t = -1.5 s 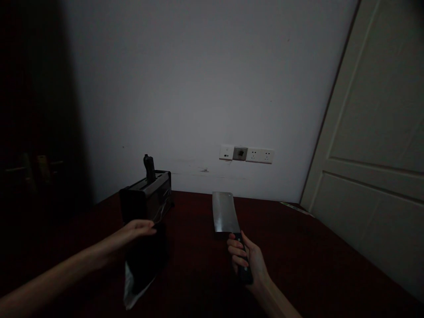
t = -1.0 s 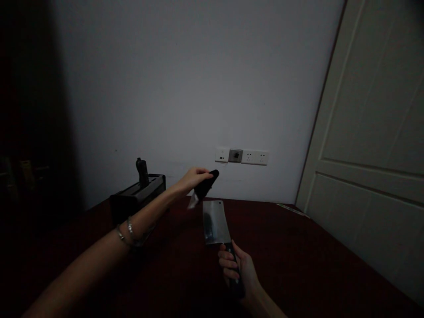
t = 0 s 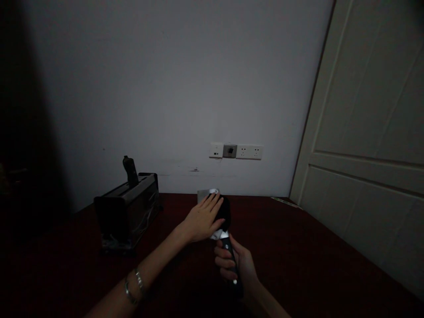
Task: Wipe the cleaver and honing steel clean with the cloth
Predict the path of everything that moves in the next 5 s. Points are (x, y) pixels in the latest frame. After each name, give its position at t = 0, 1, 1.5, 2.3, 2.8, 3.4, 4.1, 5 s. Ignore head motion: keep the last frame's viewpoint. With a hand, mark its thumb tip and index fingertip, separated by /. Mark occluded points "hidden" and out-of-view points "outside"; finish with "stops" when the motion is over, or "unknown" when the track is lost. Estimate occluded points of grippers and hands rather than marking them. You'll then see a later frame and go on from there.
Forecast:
steel cleaver with black handle: (217, 231) (217, 234) (220, 231) (223, 228) (223, 230) (226, 229) (219, 234) (221, 235)
black and white cloth: (219, 213) (216, 206) (222, 197) (225, 197) (222, 197) (224, 209) (214, 212) (215, 210)
left hand: (223, 222)/(224, 200) (223, 215)/(223, 193) (228, 205)/(225, 186) (232, 205)/(228, 186) (228, 204)/(224, 186) (227, 216)/(225, 194) (218, 221)/(215, 200) (219, 218)/(218, 199)
right hand: (229, 236)/(223, 247) (227, 236)/(221, 247) (231, 234)/(225, 245) (233, 231)/(228, 241) (233, 234)/(227, 243) (235, 232)/(230, 242) (229, 240)/(226, 249) (229, 240)/(226, 249)

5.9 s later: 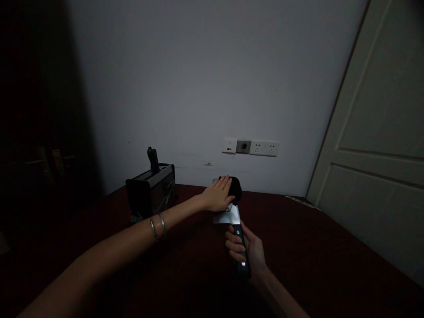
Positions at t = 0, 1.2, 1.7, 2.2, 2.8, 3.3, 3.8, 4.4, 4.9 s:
black and white cloth: (231, 193) (234, 205) (235, 206) (237, 208) (234, 197) (232, 190) (227, 186) (228, 194) (230, 193)
left hand: (236, 200)/(232, 182) (233, 211)/(235, 192) (232, 210)/(237, 192) (234, 214)/(240, 195) (234, 204)/(237, 186) (238, 198)/(236, 181) (233, 191)/(232, 176) (228, 200)/(230, 184) (234, 201)/(233, 183)
right hand: (237, 223)/(234, 231) (241, 219)/(237, 227) (241, 220)/(238, 228) (244, 218)/(241, 226) (239, 219)/(236, 228) (238, 221)/(234, 230) (235, 222)/(231, 233) (242, 218)/(239, 226) (238, 220)/(236, 229)

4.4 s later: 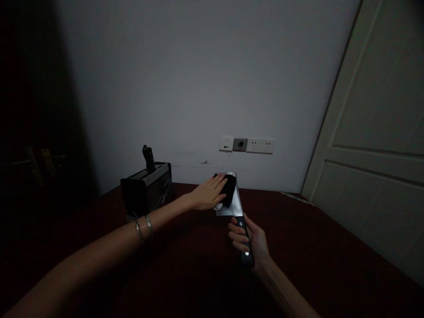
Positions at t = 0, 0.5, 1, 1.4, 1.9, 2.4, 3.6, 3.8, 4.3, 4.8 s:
steel cleaver with black handle: (233, 211) (229, 214) (233, 211) (227, 214) (228, 214) (228, 213) (233, 204) (233, 201) (226, 200) (221, 203)
black and white cloth: (226, 191) (228, 189) (232, 195) (221, 179) (224, 186) (232, 199) (202, 232) (199, 236) stops
left hand: (226, 198)/(228, 182) (232, 199)/(231, 181) (228, 203)/(229, 184) (222, 187)/(221, 172) (223, 191)/(224, 176) (233, 205)/(236, 186) unknown
right hand: (240, 215)/(238, 223) (237, 218)/(234, 227) (240, 214)/(237, 224) (236, 217)/(233, 227) (237, 217)/(234, 226) (236, 217)/(234, 227) (237, 208)/(233, 214) (233, 206)/(230, 212) (222, 209)/(219, 211) (215, 213)/(214, 216)

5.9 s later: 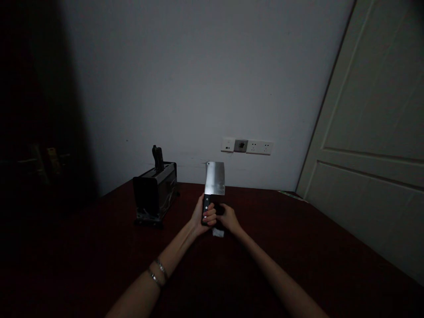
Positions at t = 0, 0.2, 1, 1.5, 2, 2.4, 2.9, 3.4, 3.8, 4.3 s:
steel cleaver with black handle: (212, 189) (213, 189) (219, 190) (222, 190) (224, 190) (226, 193) (228, 194) (231, 198) (229, 196) (227, 193)
black and white cloth: (237, 198) (239, 194) (225, 182) (223, 181) (227, 178) (236, 160) (241, 161) (237, 159) (231, 171) (232, 186)
left hand: (205, 194)/(207, 209) (206, 195)/(208, 210) (210, 198)/(214, 215) (214, 199)/(217, 218) (215, 200)/(219, 219) (216, 199)/(219, 219) (217, 200)/(220, 222) (220, 203)/(223, 225) (218, 202)/(222, 224) (217, 201)/(220, 222)

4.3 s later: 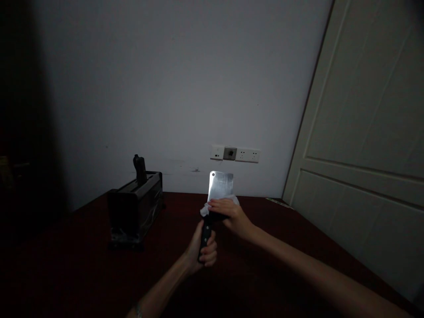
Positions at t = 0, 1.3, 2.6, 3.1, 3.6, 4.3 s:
black and white cloth: (219, 210) (227, 180) (224, 201) (226, 204) (224, 205) (220, 205)
right hand: (223, 213)/(208, 206) (230, 183)/(219, 175) (224, 207)/(212, 198) (221, 212)/(215, 209) (217, 217)/(213, 214) (212, 217)/(208, 212)

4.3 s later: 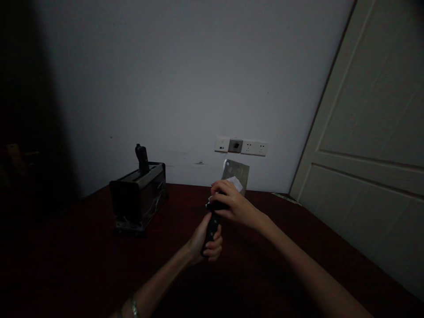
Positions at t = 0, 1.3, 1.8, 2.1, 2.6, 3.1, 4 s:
steel cleaver with black handle: (226, 198) (213, 192) (212, 190) (213, 190) (215, 193) (210, 190) (209, 189)
black and white cloth: (223, 197) (251, 191) (229, 197) (226, 199) (224, 200) (243, 212) (254, 247)
left hand: (212, 212)/(215, 237) (220, 218)/(213, 220) (216, 218)/(216, 220) (217, 219)/(217, 219) (219, 220)/(218, 221) (217, 215)/(217, 217) (217, 211)/(217, 211)
right hand: (214, 209)/(210, 204) (243, 185)/(243, 181) (222, 207)/(216, 204) (216, 208)/(212, 206) (213, 209)/(209, 207) (238, 210)/(236, 208) (220, 233)/(217, 231)

